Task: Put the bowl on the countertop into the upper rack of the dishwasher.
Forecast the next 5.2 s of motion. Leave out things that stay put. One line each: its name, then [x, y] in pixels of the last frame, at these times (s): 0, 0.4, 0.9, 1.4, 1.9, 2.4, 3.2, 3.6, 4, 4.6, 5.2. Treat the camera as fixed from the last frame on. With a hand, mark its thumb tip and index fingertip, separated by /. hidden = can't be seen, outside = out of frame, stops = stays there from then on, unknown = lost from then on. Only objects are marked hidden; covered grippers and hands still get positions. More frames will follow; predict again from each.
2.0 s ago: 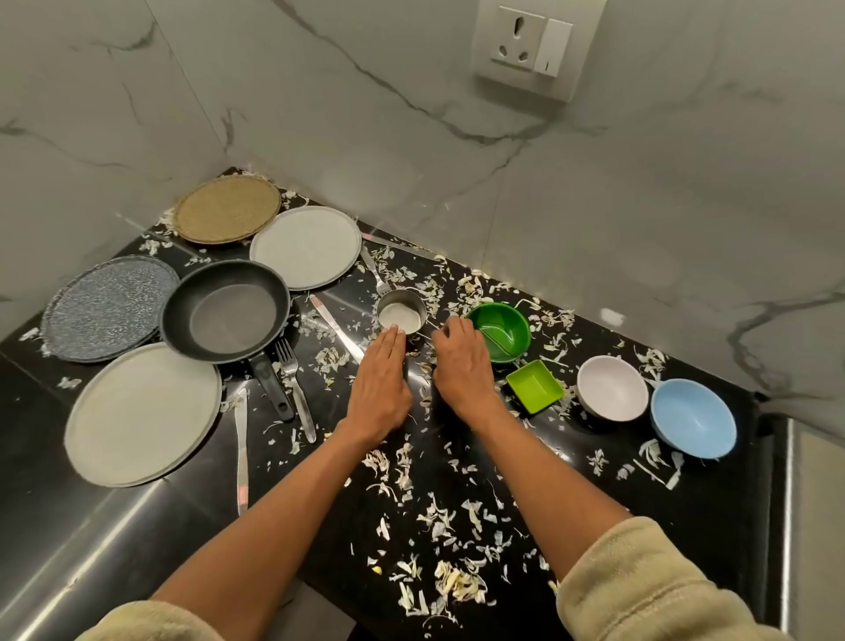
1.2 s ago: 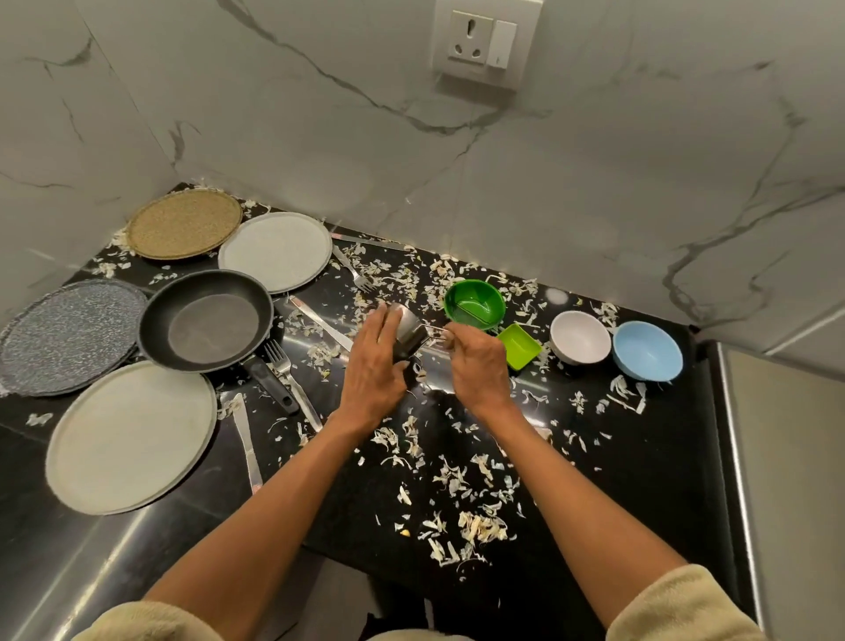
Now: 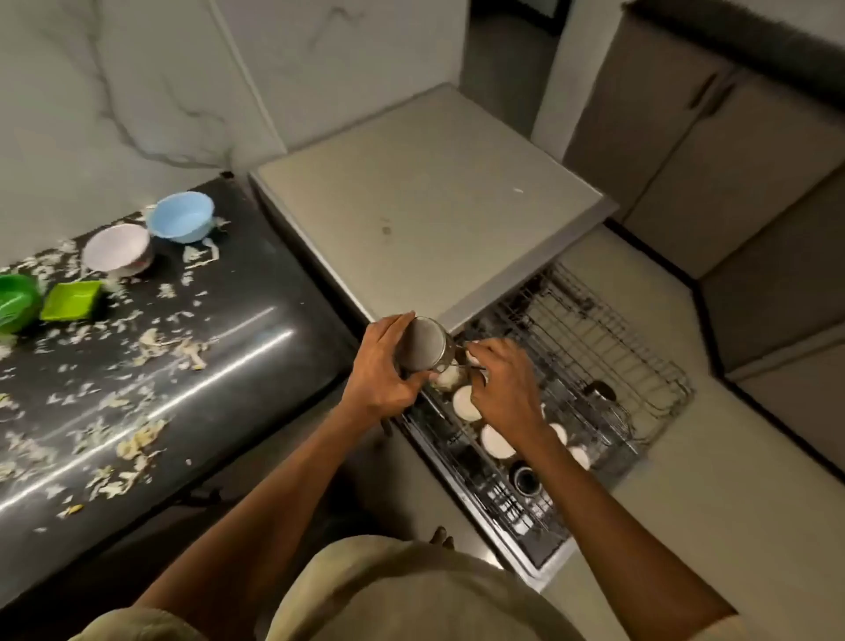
small steel cup with wire handle: [425, 345] [537, 368] [581, 357] [573, 356] [566, 353] [566, 346] [556, 347] [560, 353] stops
left hand: [433, 376]/[409, 319] [550, 402]/[535, 343] [586, 376]/[582, 330] [577, 371]/[575, 338] [567, 364]/[567, 341] [575, 356]/[567, 340] [561, 358]/[556, 333] [563, 360]/[561, 336] [564, 365]/[568, 337] [566, 344]/[580, 325] [497, 288]/[502, 257]
right hand: [474, 375]/[469, 350] [572, 425]/[576, 398] [589, 407]/[608, 372] [557, 389]/[589, 359] [552, 378]/[577, 352] [565, 375]/[585, 350] [549, 373]/[575, 355] [546, 372]/[574, 360] [543, 367]/[575, 365] [569, 364]/[600, 344] [504, 295]/[519, 260]

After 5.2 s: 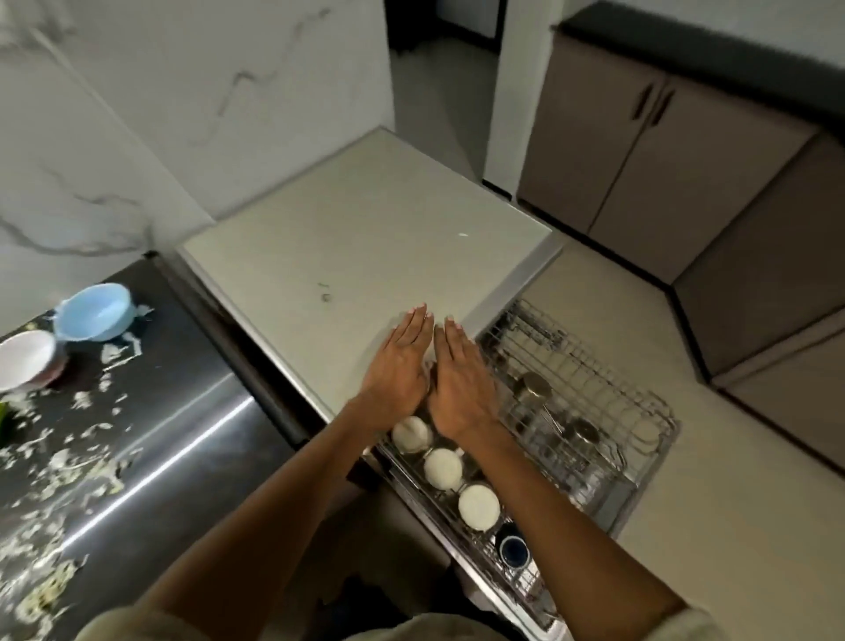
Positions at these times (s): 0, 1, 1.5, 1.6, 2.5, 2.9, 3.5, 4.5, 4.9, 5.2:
square lime-green bowl: hidden outside outside outside outside outside [42, 475] [456, 453] [493, 434] [503, 406]
left hand: [423, 355]/[427, 317] outside outside outside outside outside [10, 526]/outside [450, 483]/[460, 439] [482, 453]/[498, 419] [490, 422]/[506, 393]
right hand: [432, 362]/[444, 320] outside outside outside outside outside outside [455, 494]/[460, 435] [490, 460]/[504, 419] [499, 426]/[514, 391]

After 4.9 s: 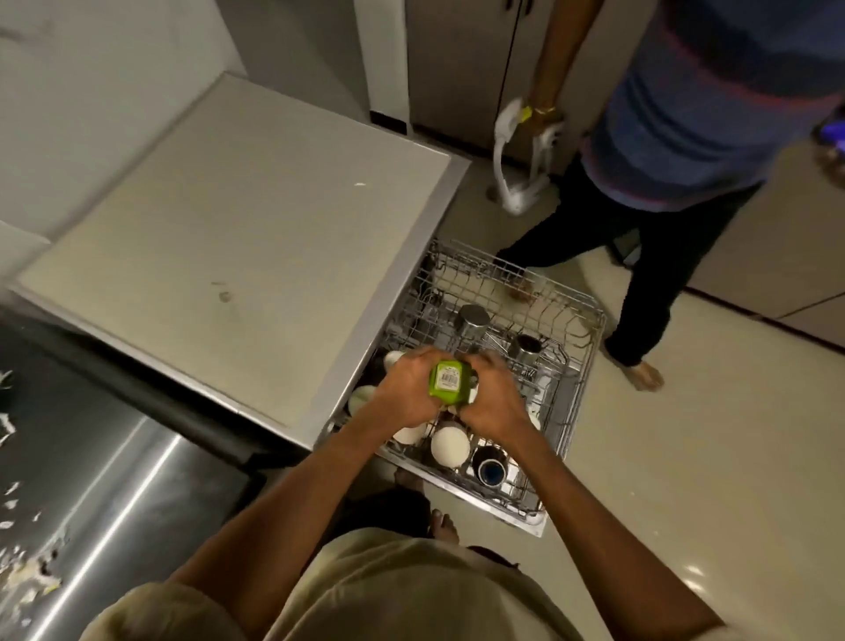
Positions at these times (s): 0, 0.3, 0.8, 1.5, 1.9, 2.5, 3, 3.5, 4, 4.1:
square lime-green bowl: [449, 381] [452, 351] [455, 329] [430, 300] [431, 303] [431, 303] [436, 308] stops
left hand: [442, 403]/[450, 366] [444, 371]/[452, 338] [453, 341]/[453, 310] [443, 315]/[437, 302] [444, 322]/[437, 308] [449, 327]/[435, 306] [439, 330]/[433, 299] [438, 357]/[427, 319] [362, 439]/[347, 394] [323, 474]/[299, 430]
right hand: [451, 407]/[455, 364] [453, 372]/[459, 335] [458, 339]/[464, 320] [432, 315]/[444, 295] [438, 316]/[444, 303] [438, 328]/[440, 307] [439, 326]/[448, 298] [444, 354]/[442, 317] [367, 433]/[358, 387] [325, 466]/[310, 420]

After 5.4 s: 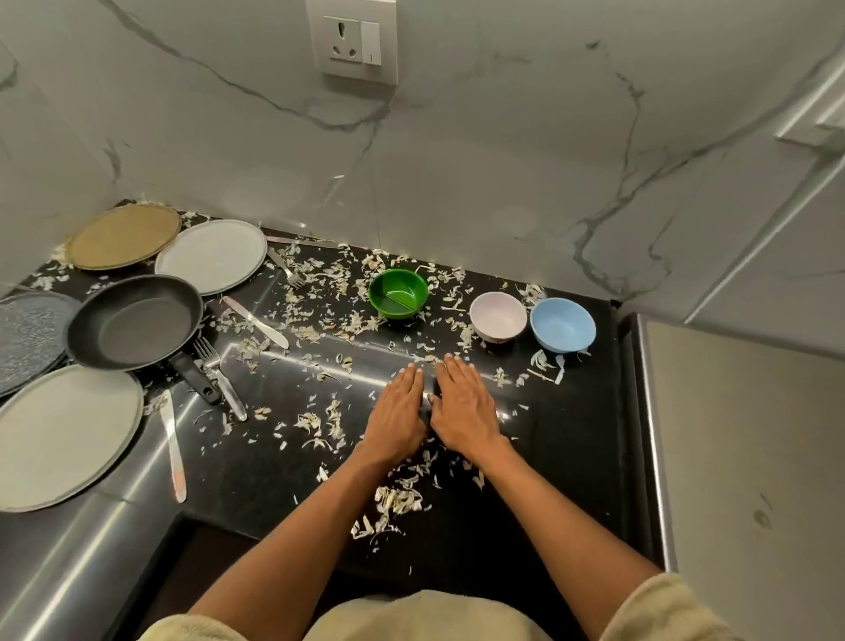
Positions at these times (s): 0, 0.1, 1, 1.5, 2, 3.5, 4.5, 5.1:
round green bowl: [397, 293] [397, 293] [397, 293] [418, 312] [443, 372] outside outside outside
left hand: [422, 399]/[417, 365] [419, 393]/[417, 360] [362, 328]/[368, 297] [368, 339]/[378, 305] [421, 402]/[419, 338] outside outside outside
right hand: [432, 393]/[440, 353] [428, 385]/[434, 349] [404, 319]/[393, 304] [407, 332]/[396, 322] [439, 371]/[443, 355] outside outside outside

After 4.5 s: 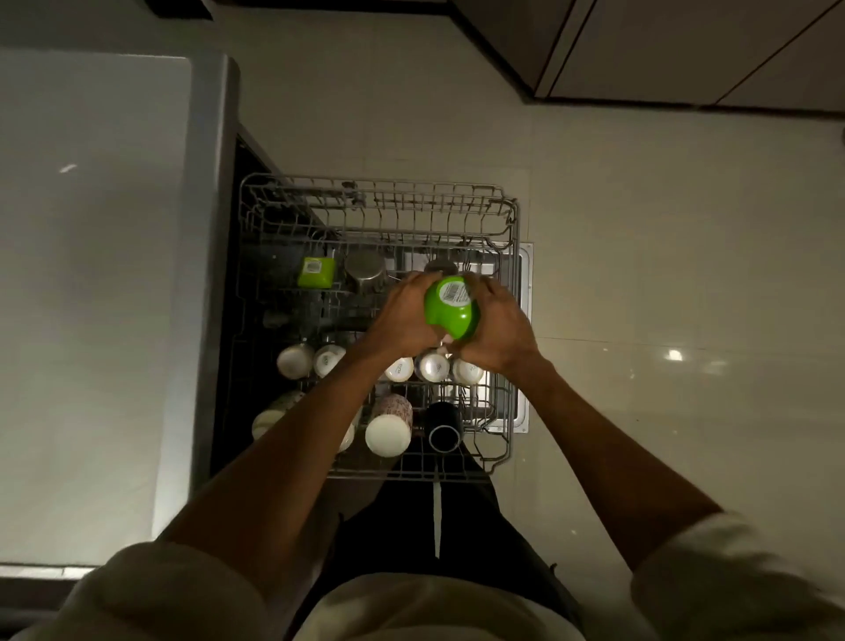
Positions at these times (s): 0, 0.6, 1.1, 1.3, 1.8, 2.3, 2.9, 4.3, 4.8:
round green bowl: [452, 307] [465, 238] [463, 243] [465, 234] stops
left hand: [449, 342]/[444, 281] [453, 251]/[453, 230] [460, 262]/[455, 242] [462, 257]/[454, 235] [458, 271]/[454, 236] [435, 286]/[433, 244] [282, 374]/[253, 320] outside outside
right hand: [442, 344]/[468, 274] [452, 264]/[486, 220] [459, 271]/[483, 224] [465, 258]/[484, 223] [469, 269]/[484, 223] [454, 288]/[462, 241] [293, 357]/[267, 295] outside outside

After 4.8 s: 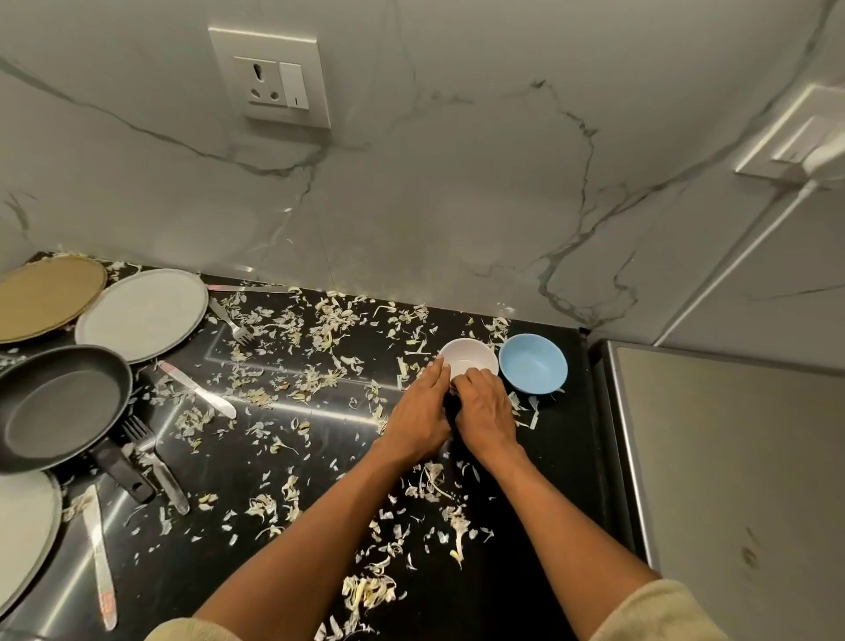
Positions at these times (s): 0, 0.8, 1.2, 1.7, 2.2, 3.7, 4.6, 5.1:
pale pink bowl: [469, 361] [493, 479] [606, 631] outside outside outside outside outside
left hand: [441, 407]/[443, 357] [495, 528]/[487, 438] outside/[609, 572] outside outside outside outside outside
right hand: [468, 402]/[456, 388] [520, 476]/[518, 460] [644, 638]/[650, 611] outside outside outside outside outside

